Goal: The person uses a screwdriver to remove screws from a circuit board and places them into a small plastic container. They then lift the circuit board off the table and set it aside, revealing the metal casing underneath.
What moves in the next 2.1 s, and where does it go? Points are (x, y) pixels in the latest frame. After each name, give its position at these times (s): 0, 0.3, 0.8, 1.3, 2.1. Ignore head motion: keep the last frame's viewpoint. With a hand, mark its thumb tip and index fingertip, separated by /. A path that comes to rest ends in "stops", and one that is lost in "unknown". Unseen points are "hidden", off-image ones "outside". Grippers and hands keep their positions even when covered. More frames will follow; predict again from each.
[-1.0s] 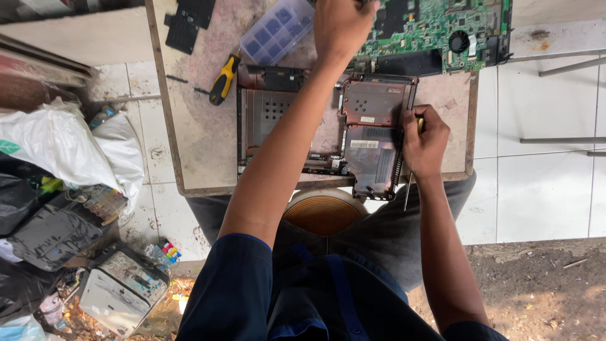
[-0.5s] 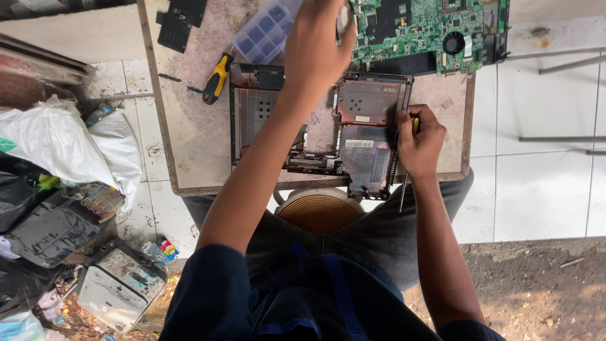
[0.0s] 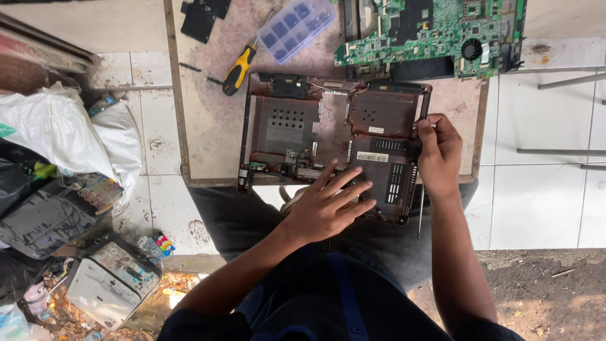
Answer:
dark laptop bottom casing: (336, 140) (331, 143) (319, 145) (307, 146) (339, 154)
long thin screwdriver with yellow handle: (423, 185) (423, 195) (414, 197) (396, 187) (431, 182)
left hand: (357, 207)/(374, 203) (369, 213)/(370, 214) (364, 223)/(363, 225) (308, 230)/(312, 230) (379, 213)/(387, 213)
right hand: (426, 121)/(416, 127) (428, 118)/(422, 130) (411, 115)/(407, 124) (408, 93)/(393, 92) (417, 138)/(414, 133)

